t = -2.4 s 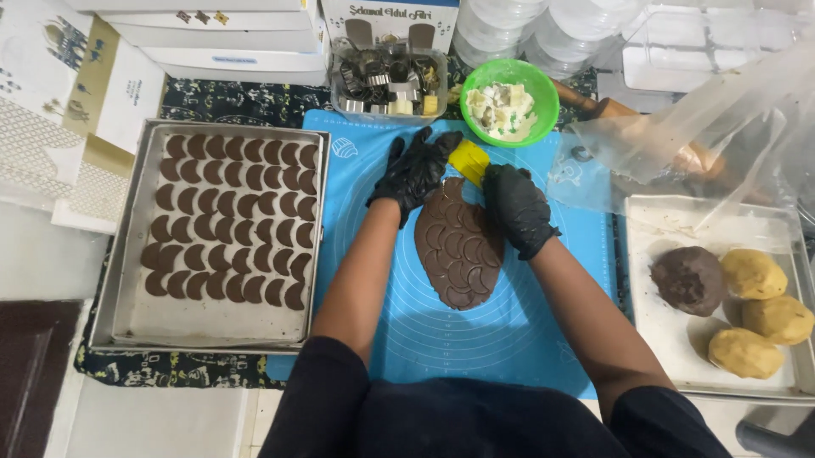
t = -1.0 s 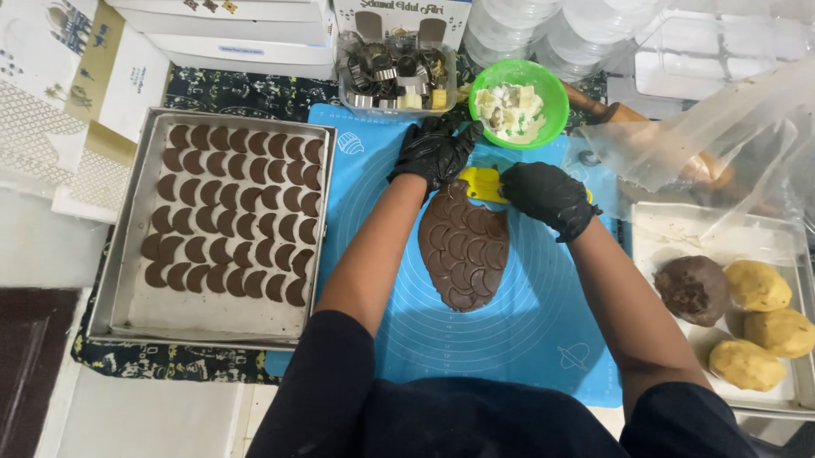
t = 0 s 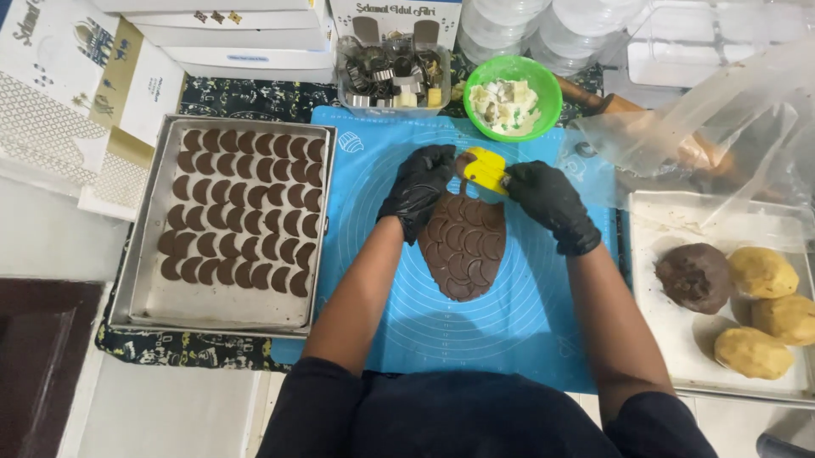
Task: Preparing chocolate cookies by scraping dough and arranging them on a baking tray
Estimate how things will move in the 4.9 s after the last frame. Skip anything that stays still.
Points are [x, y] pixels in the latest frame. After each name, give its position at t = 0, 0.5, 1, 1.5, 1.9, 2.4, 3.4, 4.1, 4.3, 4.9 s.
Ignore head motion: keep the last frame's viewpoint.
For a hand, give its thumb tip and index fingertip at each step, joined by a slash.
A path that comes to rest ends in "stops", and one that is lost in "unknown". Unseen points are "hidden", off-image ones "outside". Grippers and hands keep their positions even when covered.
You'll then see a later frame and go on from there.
yellow spatula: [489, 170] [489, 172] [497, 168] [492, 169] [492, 169] [493, 169] [497, 167] [500, 169] [505, 163] [510, 177]
crescent chocolate cookie: [461, 164] [461, 162] [445, 175] [364, 233] [292, 284] [289, 304] [280, 302] stops
left hand: [453, 161]/[454, 150] [457, 178]/[459, 160] [447, 185]/[443, 166] [230, 240]/[209, 238] [272, 291]/[278, 271] [279, 313]/[290, 271] [274, 306]/[256, 280] [274, 296]/[260, 275] [285, 273]/[268, 254] [489, 243]/[483, 206]
right hand: [500, 182]/[503, 169] [501, 189]/[507, 174] [514, 183]/[528, 184] [509, 185]/[528, 189] [507, 179]/[527, 185] [509, 182]/[525, 186] [512, 179]/[528, 182] [515, 181]/[528, 187] [523, 181]/[536, 186] [529, 198]/[536, 185]

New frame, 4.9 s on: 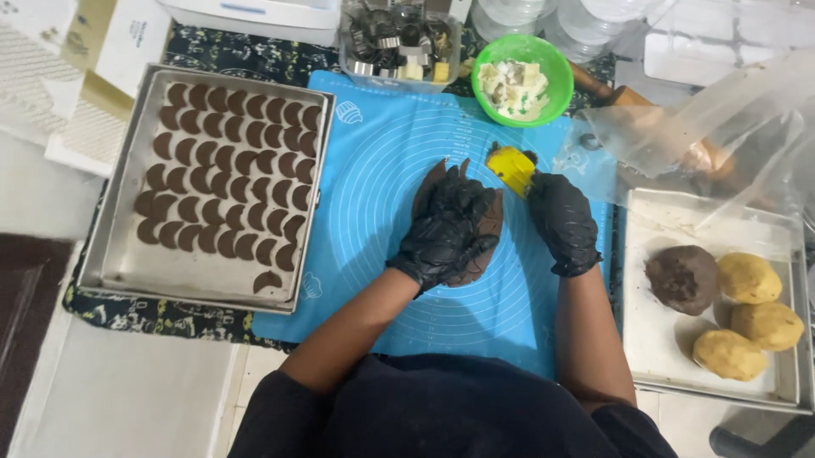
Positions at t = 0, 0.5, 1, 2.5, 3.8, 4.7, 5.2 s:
yellow spatula: [514, 170] [524, 194] [525, 219] [524, 200] [532, 187] stops
crescent chocolate cookie: hidden hidden hidden [500, 192] hidden [244, 272] [244, 275]
left hand: [487, 237]/[485, 198] [499, 243]/[498, 190] [501, 240]/[495, 186] [476, 187]/[484, 174] [268, 257]/[250, 239] [235, 256]/[233, 271] [225, 263]/[211, 258]
right hand: [531, 194]/[539, 181] [528, 218]/[543, 211] [529, 248]/[543, 238] [530, 222]/[536, 215] [540, 210]/[551, 217] [540, 218]/[555, 221] [547, 217]/[560, 221]

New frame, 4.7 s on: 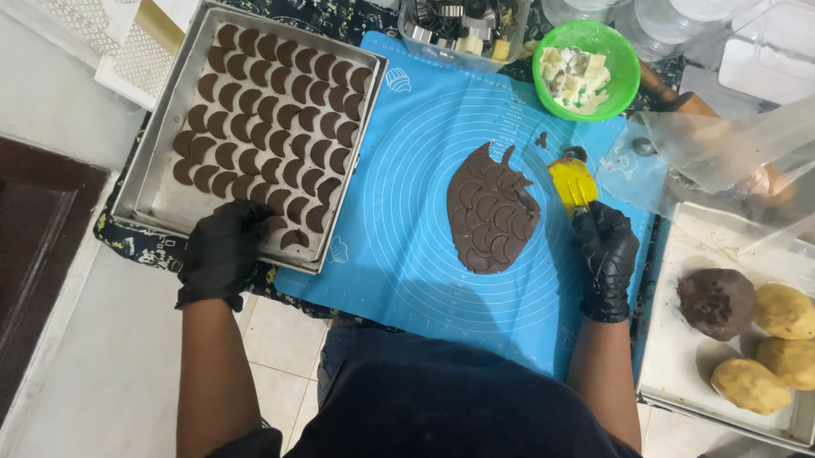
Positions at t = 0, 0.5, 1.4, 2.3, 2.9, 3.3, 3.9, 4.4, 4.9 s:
yellow spatula: [576, 186] [583, 185] [574, 188] [573, 176] [580, 178] [577, 179] [580, 181] [561, 185] [623, 174]
small chocolate dough scrap: hidden hidden [545, 185] [546, 181] [546, 181] [546, 181] [546, 181] [541, 174] [570, 165]
left hand: [267, 207]/[263, 222] [255, 213]/[241, 206] [488, 190]/[499, 163] [488, 194]/[496, 166] [489, 195]/[498, 168] [490, 195]/[498, 165] stops
right hand: [579, 215]/[595, 221] [587, 215]/[599, 221] [587, 225]/[604, 206] [579, 210]/[592, 200] [583, 208]/[596, 199] [582, 212]/[594, 206] [581, 214]/[601, 206] [576, 211]/[585, 208] [620, 196]/[633, 192]

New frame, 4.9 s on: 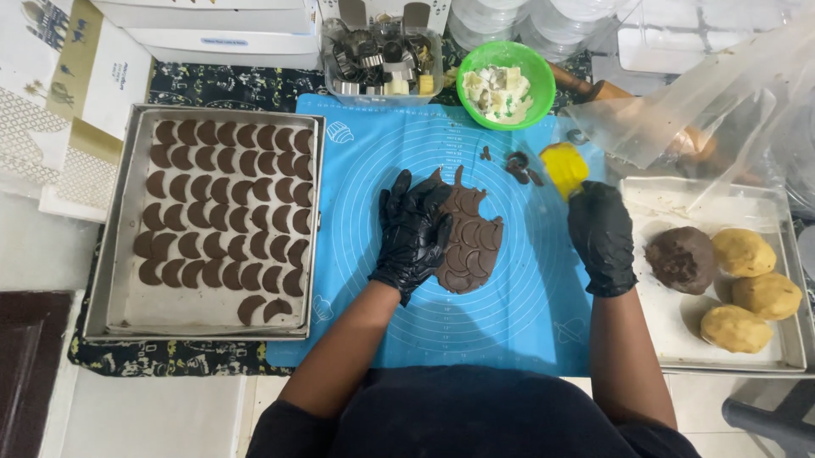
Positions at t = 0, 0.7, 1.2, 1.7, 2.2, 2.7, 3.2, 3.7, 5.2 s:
yellow spatula: [567, 170] [494, 195] [497, 208] [503, 196] [490, 190] [492, 191] [514, 180] [507, 183] [514, 183]
crescent chocolate cookie: hidden [470, 202] [473, 203] [481, 190] [471, 181] [473, 178] [471, 175] [473, 184] [222, 311]
left hand: [452, 222]/[449, 188] [471, 236]/[474, 199] [474, 240]/[474, 198] [477, 228]/[458, 178] [468, 197]/[463, 176] [464, 182]/[453, 166] [461, 199]/[474, 184] [464, 183]/[467, 184] [210, 304]/[192, 295]
right hand: [570, 191]/[581, 184] [504, 216]/[516, 201] [505, 210]/[509, 207] [517, 210]/[523, 208] [505, 215]/[507, 199] [506, 213]/[511, 205] [525, 199]/[537, 202] [522, 204]/[530, 200] [528, 202]/[540, 203]

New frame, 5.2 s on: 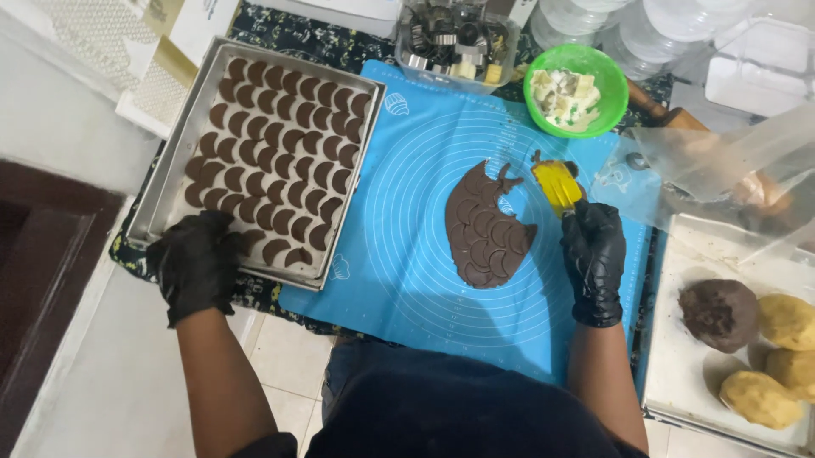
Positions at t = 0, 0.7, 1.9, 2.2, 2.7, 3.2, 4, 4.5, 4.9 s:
yellow spatula: [559, 187] [534, 166] [525, 201] [524, 200] [527, 202] [533, 187] [566, 175] [582, 173] [572, 177]
crescent chocolate cookie: hidden hidden [494, 191] [494, 191] [501, 189] [513, 170] [518, 164] [512, 176] [385, 200]
left hand: [240, 232]/[226, 219] [511, 220]/[520, 170] [475, 189]/[473, 146] [477, 184]/[467, 146] [469, 184]/[472, 148] [503, 190]/[509, 162] [521, 167]/[527, 155] [503, 188]/[496, 160] [269, 212]/[261, 195]
right hand: [568, 209]/[581, 214] [540, 188]/[547, 186] [525, 214]/[548, 188] [533, 212]/[541, 200] [534, 211]/[542, 199] [541, 201]/[554, 191] [571, 195]/[581, 192] [572, 199]/[558, 195] [574, 208]/[563, 196]

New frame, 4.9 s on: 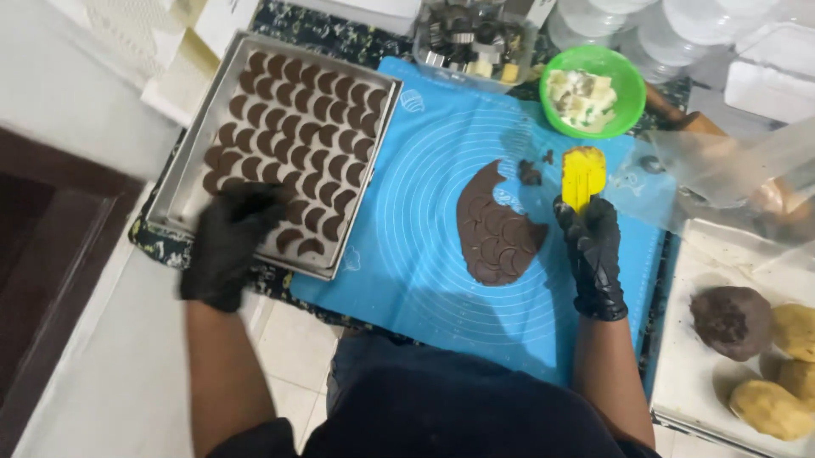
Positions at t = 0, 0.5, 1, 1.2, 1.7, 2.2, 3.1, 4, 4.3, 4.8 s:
yellow spatula: [582, 179] [574, 179] [575, 182] [575, 183] [536, 186] [517, 161] [508, 177] [515, 184] [519, 182] [525, 182]
crescent chocolate cookie: [395, 197] [235, 223] stops
crescent chocolate cookie: [486, 178] [486, 178] [486, 178] [486, 178] [486, 178] [486, 178] [485, 179] [493, 170] [499, 164] [505, 160]
left hand: [280, 205]/[273, 188] [228, 221]/[236, 213] [237, 225]/[229, 211] [233, 223]/[238, 210] [366, 165]/[354, 144] [505, 132]/[506, 113] [500, 143]/[516, 118] [479, 132]/[479, 111] [489, 171]/[492, 139] [497, 166]/[499, 129]
right hand: [583, 211]/[573, 198] [586, 205]/[577, 196] [586, 209]/[571, 203] [583, 213]/[581, 208] [546, 218]/[558, 196] [519, 191]/[537, 187] [515, 198]/[528, 194] [527, 199]/[529, 192] [525, 200]/[538, 187] [533, 202]/[544, 189]

